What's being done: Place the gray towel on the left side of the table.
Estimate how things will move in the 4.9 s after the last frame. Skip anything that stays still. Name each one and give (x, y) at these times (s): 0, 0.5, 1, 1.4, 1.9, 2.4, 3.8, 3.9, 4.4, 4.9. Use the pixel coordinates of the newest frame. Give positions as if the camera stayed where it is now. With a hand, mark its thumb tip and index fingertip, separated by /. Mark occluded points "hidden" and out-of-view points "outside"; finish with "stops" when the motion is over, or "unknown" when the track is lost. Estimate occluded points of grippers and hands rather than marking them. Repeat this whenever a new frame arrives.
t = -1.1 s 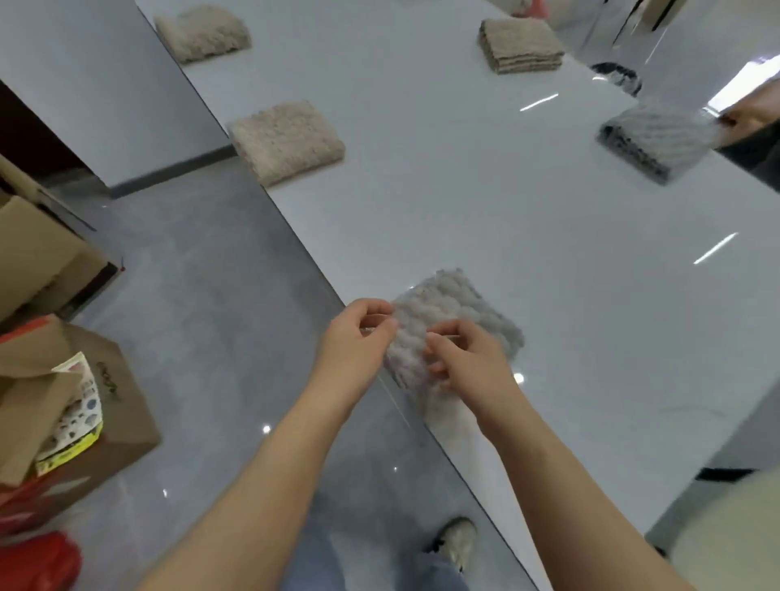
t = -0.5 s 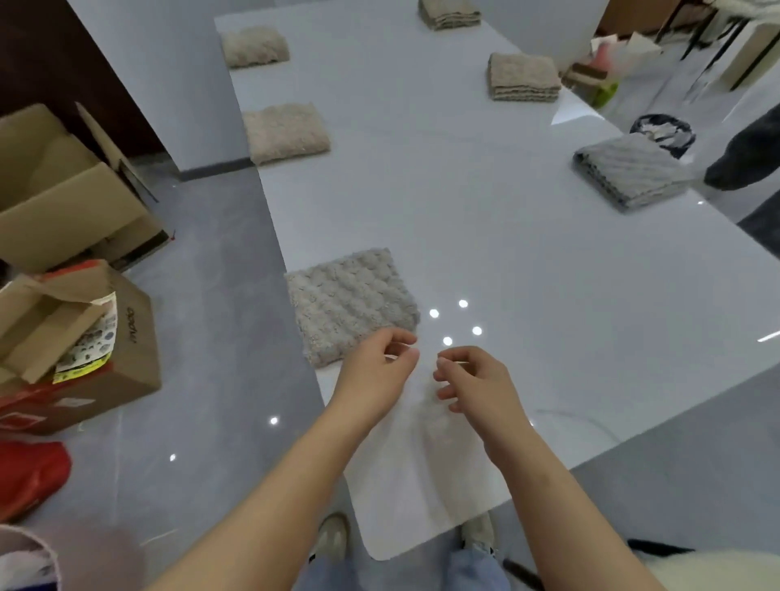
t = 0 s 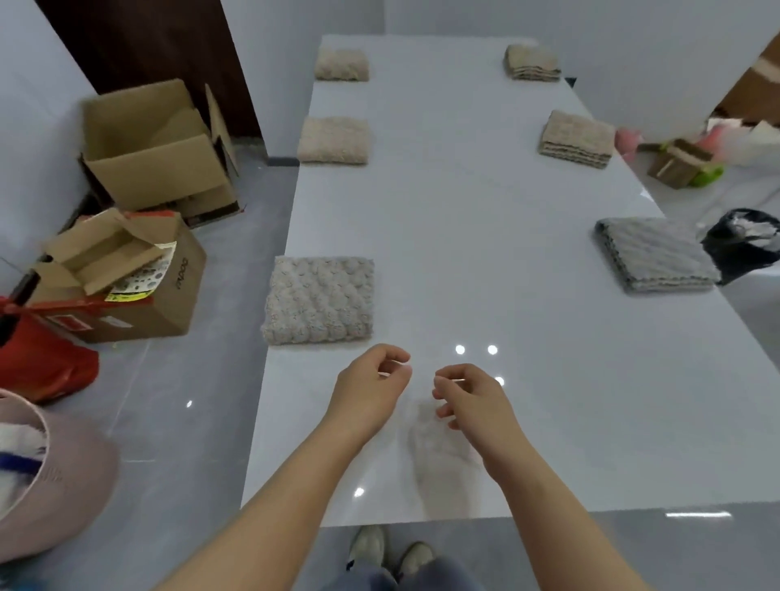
folded gray towel: (656, 253) (656, 253) (656, 253) (656, 253) (656, 253) (656, 253) (680, 281) (681, 281) stops
left hand: (406, 361)/(413, 354) (502, 361)/(508, 352) (609, 371)/(614, 360) (707, 318)/(709, 310) (697, 285)/(675, 281) (693, 263)/(659, 297) (714, 301)/(707, 312) (716, 295)/(696, 319) (690, 228)/(680, 220) (618, 145)/(608, 140)
right hand: (438, 377)/(431, 376) (549, 372)/(542, 374) (634, 369)/(629, 371) (721, 315)/(718, 318) (708, 238)/(704, 240) (678, 229)/(655, 224) (693, 255)/(669, 247) (694, 255)/(671, 248) (663, 205)/(654, 207) (608, 116)/(609, 116)

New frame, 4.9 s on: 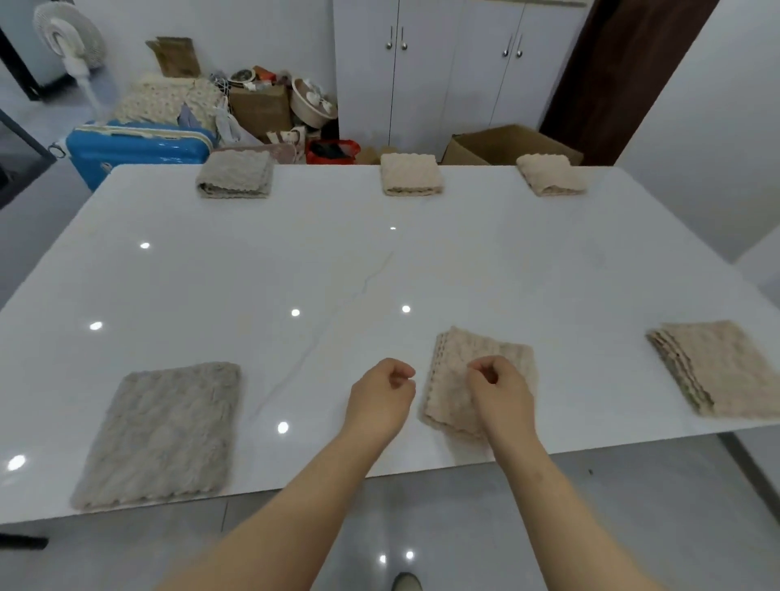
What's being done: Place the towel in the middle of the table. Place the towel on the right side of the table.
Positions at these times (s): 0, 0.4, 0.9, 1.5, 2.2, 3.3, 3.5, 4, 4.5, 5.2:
folded beige towel: (479, 383) (485, 387) (463, 386) (465, 395) (466, 401) (465, 403) (461, 403) (448, 402) stops
folded beige towel: (719, 368) (719, 368) (719, 368) (719, 368) (719, 368) (719, 368) (719, 368) (719, 368) (713, 365) (686, 375)
left hand: (404, 378)/(417, 368) (448, 393)/(424, 358) (436, 393)/(403, 376) (437, 406)/(427, 407) (430, 403)/(413, 400) (433, 394)/(408, 364) (429, 395)/(406, 366) (573, 349)/(577, 337) (708, 372)/(663, 354) (677, 398)/(664, 401)
right hand: (473, 370)/(465, 366) (513, 408)/(513, 389) (502, 403)/(509, 367) (514, 406)/(510, 390) (515, 406)/(513, 392) (512, 400)/(512, 383) (506, 400)/(507, 383) (621, 357)/(613, 345) (775, 374)/(758, 351) (748, 377)/(735, 365)

